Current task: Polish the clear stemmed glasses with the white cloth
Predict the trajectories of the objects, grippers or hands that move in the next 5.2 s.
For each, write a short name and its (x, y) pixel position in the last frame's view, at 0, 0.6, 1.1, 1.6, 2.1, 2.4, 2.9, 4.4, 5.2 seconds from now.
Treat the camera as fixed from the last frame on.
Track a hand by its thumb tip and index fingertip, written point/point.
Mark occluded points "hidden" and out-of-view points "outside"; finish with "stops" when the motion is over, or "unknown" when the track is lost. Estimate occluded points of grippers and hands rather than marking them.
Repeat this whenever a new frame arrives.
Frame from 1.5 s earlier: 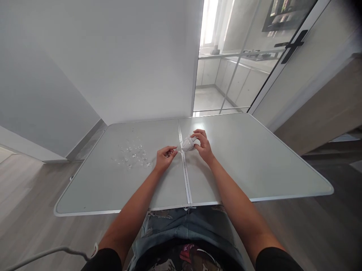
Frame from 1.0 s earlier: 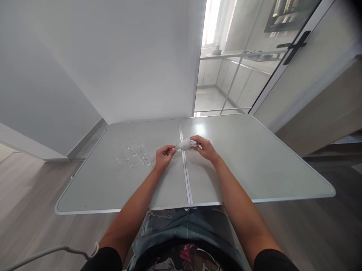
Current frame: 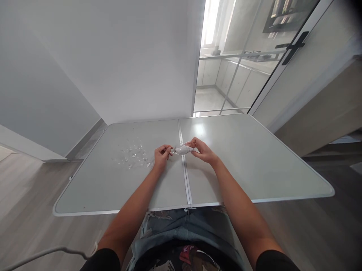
clear stemmed glass: (179, 151) (179, 152) (187, 153) (186, 151) (188, 153) (188, 151) (186, 150) (186, 147) (183, 147)
white cloth: (184, 150) (185, 153) (191, 151) (190, 149) (192, 152) (192, 151) (189, 149) (197, 141) (185, 140)
left hand: (172, 147)/(173, 149) (173, 148)/(173, 150) (181, 155)/(181, 154) stops
right hand: (191, 153)/(195, 149) (188, 159)/(189, 152) (192, 156)/(193, 148) (191, 156)/(190, 145) (196, 155)/(188, 144) (195, 145)/(190, 141) (193, 149)/(188, 145) (202, 137)/(202, 132) (186, 152)/(182, 153)

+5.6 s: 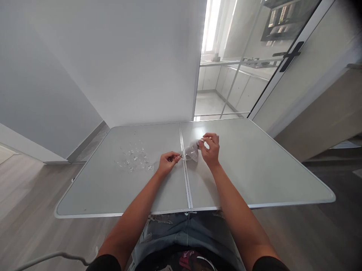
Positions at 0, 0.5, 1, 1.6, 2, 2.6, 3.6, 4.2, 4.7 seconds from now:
clear stemmed glass: (188, 153) (189, 151) (186, 151) (186, 150) (187, 153) hidden (185, 150) (192, 164) (183, 147)
white cloth: (193, 151) (194, 147) (188, 150) (194, 146) (193, 155) (187, 166) (187, 149) (189, 161) (186, 151)
left hand: (182, 158)/(181, 157) (180, 157)/(180, 156) (179, 155)/(179, 155) (178, 155)/(179, 155) (178, 155)/(179, 155) (182, 162)/(182, 162) (179, 153)/(180, 156) (181, 167)/(180, 165) (179, 152)/(178, 155)
right hand: (200, 142)/(199, 143) (201, 137)/(202, 145) (196, 143)/(198, 141) (200, 143)/(201, 143) (197, 144)/(200, 145) (197, 154)/(200, 157) (193, 141)/(186, 145) (193, 151)/(188, 157) (195, 144)/(189, 136)

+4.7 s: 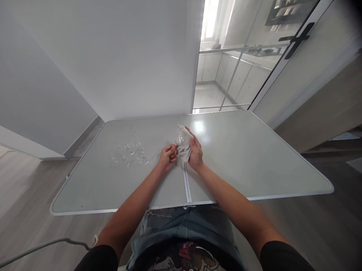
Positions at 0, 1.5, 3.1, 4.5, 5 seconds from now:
clear stemmed glass: (181, 142) (178, 141) (184, 143) (186, 148) (187, 149)
white cloth: (184, 146) (181, 150) hidden (192, 150) (198, 154)

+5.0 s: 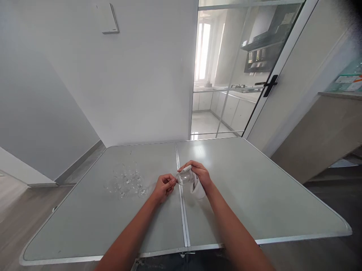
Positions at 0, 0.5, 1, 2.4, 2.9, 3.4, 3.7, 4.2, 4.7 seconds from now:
clear stemmed glass: (184, 177) (174, 169) (176, 172) (180, 171) (176, 168) (177, 169) (186, 177) (174, 166) (171, 169)
white cloth: (195, 184) (181, 179) hidden (188, 171) (176, 166) (181, 164) (185, 170) (178, 174) (176, 173)
left hand: (175, 180)/(173, 185) (170, 173)/(168, 179) (174, 178)/(173, 181) (171, 176)/(172, 176) (172, 174)/(172, 175) (171, 174)/(173, 179) (178, 181)/(180, 188) (172, 172)/(174, 178) (173, 175)/(175, 178)
right hand: (189, 167)/(185, 169) (186, 169)/(179, 161) (186, 171)/(174, 163) (190, 166)/(193, 170) (187, 162)/(180, 165) (188, 164)/(185, 163) (190, 165)/(186, 163) (175, 172)/(175, 168) (174, 176)/(173, 167)

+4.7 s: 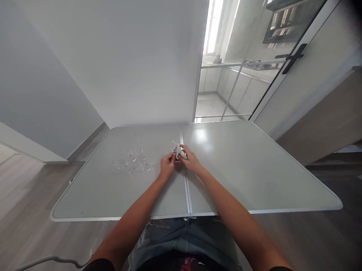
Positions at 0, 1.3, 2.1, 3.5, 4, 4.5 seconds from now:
left hand: (178, 154)/(180, 158) (174, 153)/(169, 147) (173, 153)/(168, 145) (171, 153)/(170, 145) (171, 152)/(167, 144) (171, 154)/(166, 143)
right hand: (178, 155)/(177, 147) (180, 160)/(180, 158) (180, 160)/(178, 157) (178, 159)/(179, 160) (176, 159)/(178, 157) (181, 155)/(179, 156)

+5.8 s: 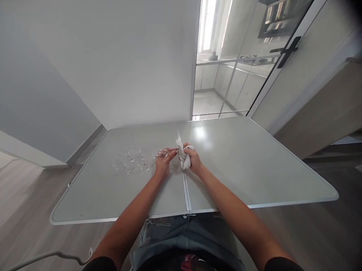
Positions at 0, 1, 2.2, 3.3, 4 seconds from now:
right hand: (183, 150)/(185, 150) (181, 152)/(182, 151) (182, 150)/(182, 150) (182, 149)/(181, 148) (176, 153)/(176, 153)

